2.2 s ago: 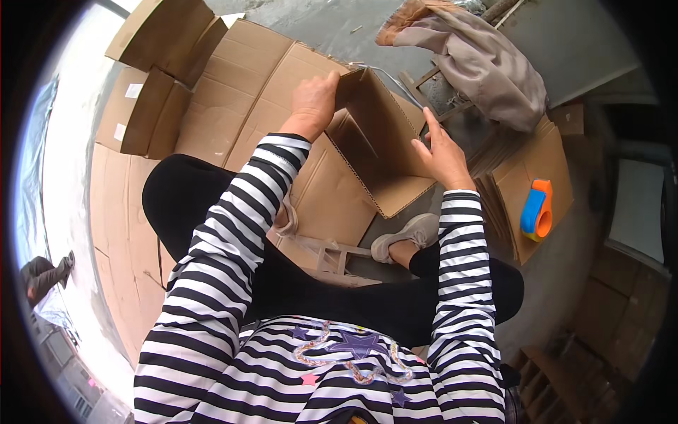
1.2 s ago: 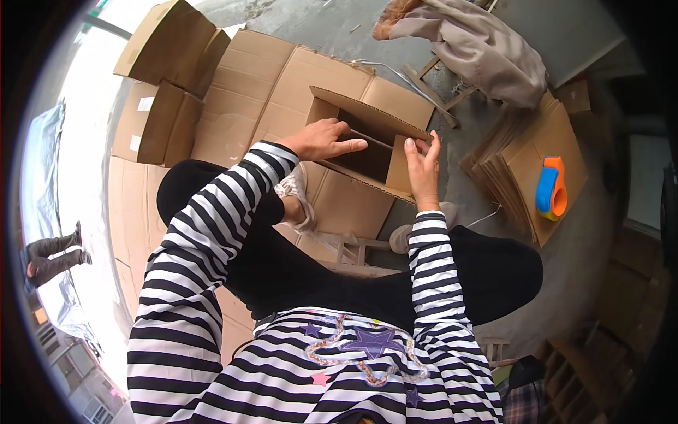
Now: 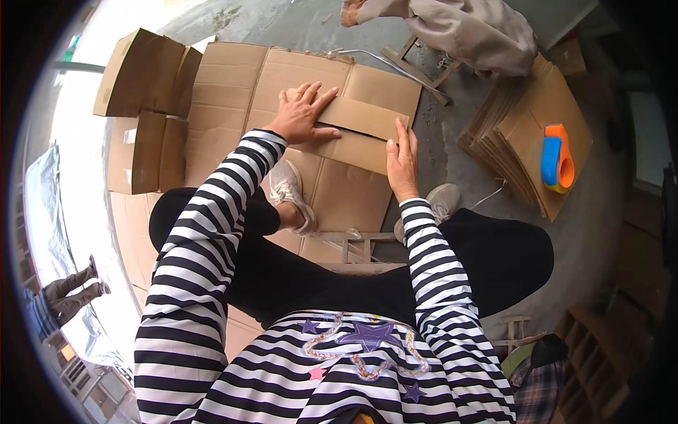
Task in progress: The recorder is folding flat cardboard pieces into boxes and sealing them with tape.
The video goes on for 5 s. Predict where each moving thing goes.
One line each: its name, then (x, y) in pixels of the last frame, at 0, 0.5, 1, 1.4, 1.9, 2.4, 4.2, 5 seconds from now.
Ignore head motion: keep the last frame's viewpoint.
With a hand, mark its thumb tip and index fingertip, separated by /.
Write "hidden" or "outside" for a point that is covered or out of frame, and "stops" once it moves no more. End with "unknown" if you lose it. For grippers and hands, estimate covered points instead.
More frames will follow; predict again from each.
small brown cardboard box: (350, 130) (359, 150) (363, 155) (364, 161) (368, 159) (367, 160) (366, 166) (366, 172)
blue and orange tape dispenser: (557, 159) (557, 159) (557, 159) (557, 159) (557, 159) (557, 159) (558, 160) (356, 115)
left hand: (338, 135)/(334, 89) (355, 203)/(341, 164) (360, 226)/(356, 182) (360, 233)/(358, 190) (374, 213)/(356, 170) (382, 188)/(362, 147) (385, 184)/(367, 148) (390, 183)/(373, 148)
right hand: (391, 142)/(400, 120) (367, 101)/(360, 85) (361, 101)/(361, 89) (367, 100)/(370, 100) (371, 106)/(375, 104) (386, 91)/(380, 104) (550, 161)/(562, 169) (384, 97)/(392, 105)

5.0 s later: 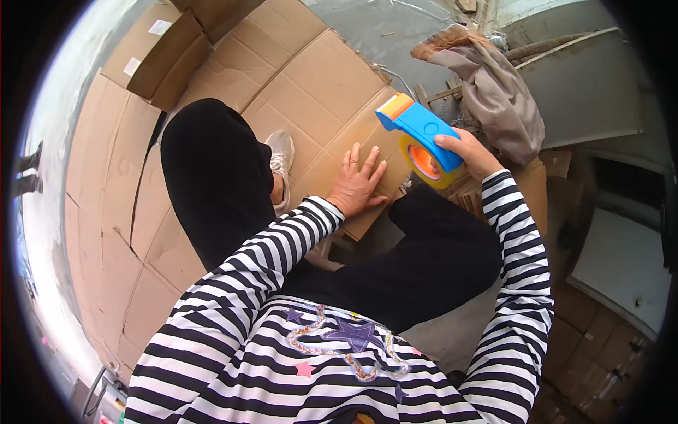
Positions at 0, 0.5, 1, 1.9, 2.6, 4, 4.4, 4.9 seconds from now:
blue and orange tape dispenser: (422, 138) (398, 143) (403, 147) (409, 153) (415, 165) (403, 153) stops
left hand: (383, 199)/(384, 163) (388, 191)/(382, 166) (373, 117)/(379, 128) (381, 127)/(378, 134) (366, 142)/(359, 143) (363, 209)/(388, 201) (369, 204)/(385, 203) (369, 202)/(383, 201)
right hand: (439, 135)/(431, 141) (402, 145)/(403, 153) (409, 149)/(411, 150) (416, 156)/(417, 158) (421, 166)/(424, 169) (403, 154)/(408, 165) stops

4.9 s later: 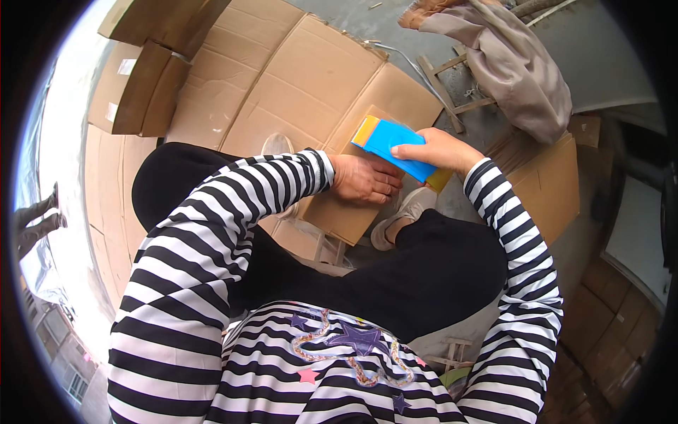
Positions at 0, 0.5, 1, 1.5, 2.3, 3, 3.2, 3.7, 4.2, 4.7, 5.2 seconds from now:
small brown cardboard box: (356, 177) (356, 176) (353, 174) (349, 176) (347, 175) (356, 173) (350, 173) (368, 154) (377, 158) (376, 157) (385, 157)
blue and orange tape dispenser: (397, 149) (435, 182) (432, 184) (434, 195) (419, 175) (442, 133) (430, 128) (445, 127) (429, 85) (431, 85) (414, 118)
left hand: (374, 202)/(390, 199) (369, 203)/(388, 199) (364, 200)/(383, 200) (358, 202)/(379, 202) (360, 201)/(380, 201) (374, 180)/(377, 142) (378, 174)/(353, 126) (390, 153)/(379, 103) (332, 164)/(316, 151) (335, 163)/(321, 153) (371, 175)/(360, 144)
right hand: (394, 153)/(410, 158) (444, 194)/(453, 191) (437, 189)/(442, 192) (441, 201)/(442, 198) (413, 170)/(426, 176) (431, 138)/(443, 146) (415, 125)/(420, 142) (430, 127)/(436, 141) (426, 97)/(439, 100) (423, 97)/(440, 99) (422, 138)/(437, 124)

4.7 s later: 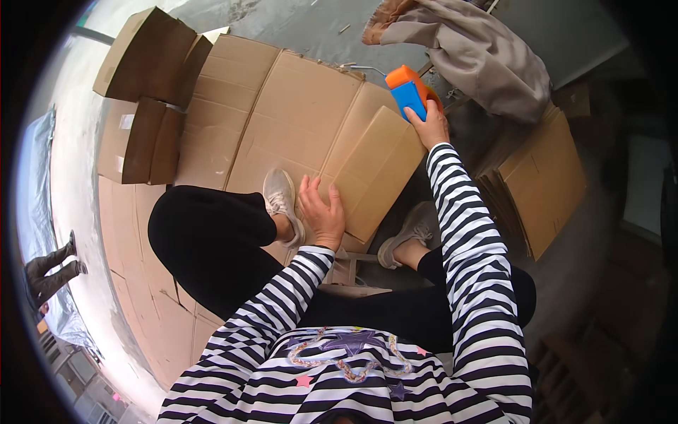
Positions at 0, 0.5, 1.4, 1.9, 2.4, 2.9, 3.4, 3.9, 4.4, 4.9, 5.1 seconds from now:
small brown cardboard box: (373, 175) (379, 173) (388, 172) (388, 172) (388, 172) (387, 176) (375, 177) (384, 174) (379, 177) (381, 168) (378, 169)
blue and orange tape dispenser: (410, 94) (391, 130) (389, 196) (384, 195) (388, 201) (389, 206) (387, 201) (377, 208) (424, 235) (419, 230) (413, 230)
left hand: (331, 187)/(317, 180) (366, 193)/(350, 165) (345, 157)/(345, 164) (347, 162)/(346, 171) (345, 168)/(342, 178) (355, 182)/(351, 185) (332, 198)/(333, 193) (366, 250)/(385, 250) (359, 247)/(380, 249) (387, 199)/(394, 172) (383, 192)/(385, 163)
right hand: (404, 108)/(422, 106) (401, 148)/(415, 131) (391, 202)/(404, 203) (382, 195)/(398, 199) (384, 198)/(404, 206) (385, 202)/(407, 208) (382, 193)/(402, 203) (369, 202)/(391, 214) (423, 233)/(437, 239) (416, 229)/(427, 228) (414, 234)/(422, 231)

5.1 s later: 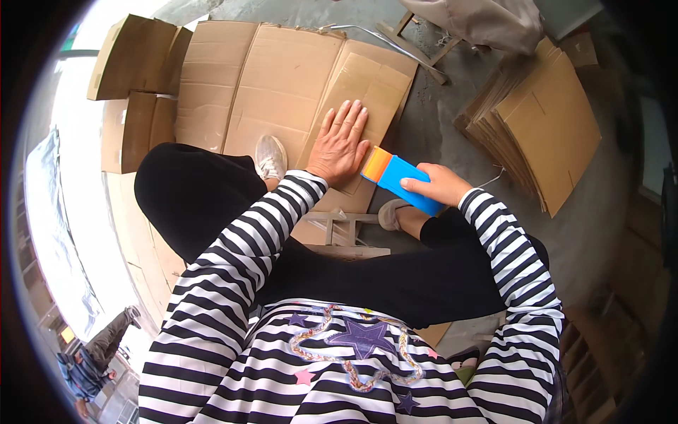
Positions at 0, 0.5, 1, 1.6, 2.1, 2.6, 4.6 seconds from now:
small brown cardboard box: (358, 119) (357, 121) (358, 122) (357, 121) (357, 120) (353, 128) (325, 134)
blue and orange tape dispenser: (404, 180) (426, 193) (401, 176) (413, 132) (407, 135) (360, 69) (354, 125)
left hand: (365, 142)/(363, 110) (361, 139)/(359, 108) (364, 141)/(362, 109) (370, 147)/(361, 109) (360, 142)/(342, 100) (394, 174)/(376, 171) (278, 104)/(283, 109)
right hand: (402, 183)/(415, 181) (428, 197)/(431, 186) (387, 170)/(407, 175) (398, 129)/(407, 146) (393, 134)/(401, 146) (360, 82)/(377, 72) (344, 123)/(381, 121)

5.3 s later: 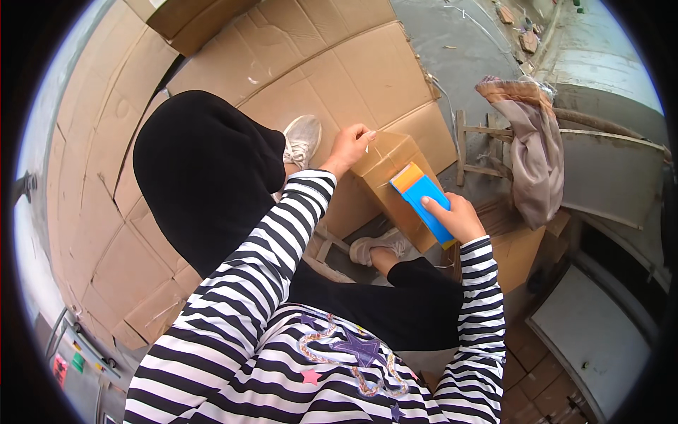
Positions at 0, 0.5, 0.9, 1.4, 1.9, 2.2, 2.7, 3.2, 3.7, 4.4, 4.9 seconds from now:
small brown cardboard box: (397, 187) (401, 189) (397, 190) (400, 190) (406, 192) (416, 199) (418, 205) (414, 201) (421, 206) (436, 217) (443, 219)
blue and orange tape dispenser: (425, 204) (424, 204) (422, 203) (423, 201) (439, 228) (443, 241) (437, 238) (436, 238) (442, 252) (439, 258) (429, 243)
left hand: (375, 134)/(372, 140) (377, 146)/(372, 146) (391, 157)/(385, 142) (403, 154)/(383, 143) (400, 151)/(382, 139) (404, 162)/(385, 141) (410, 172)/(418, 143) (423, 197)/(439, 175) (424, 205)/(440, 176) (426, 212)/(443, 190) (426, 213)/(443, 189)
right hand: (426, 200)/(441, 211) (424, 200)/(438, 210) (423, 199)/(437, 208) (422, 195)/(432, 205) (439, 225)/(444, 230) (443, 238)/(449, 243) (437, 235)/(446, 240) (437, 236)/(443, 241) (445, 252)/(448, 254) (444, 264)/(439, 259) (430, 245)/(431, 244)

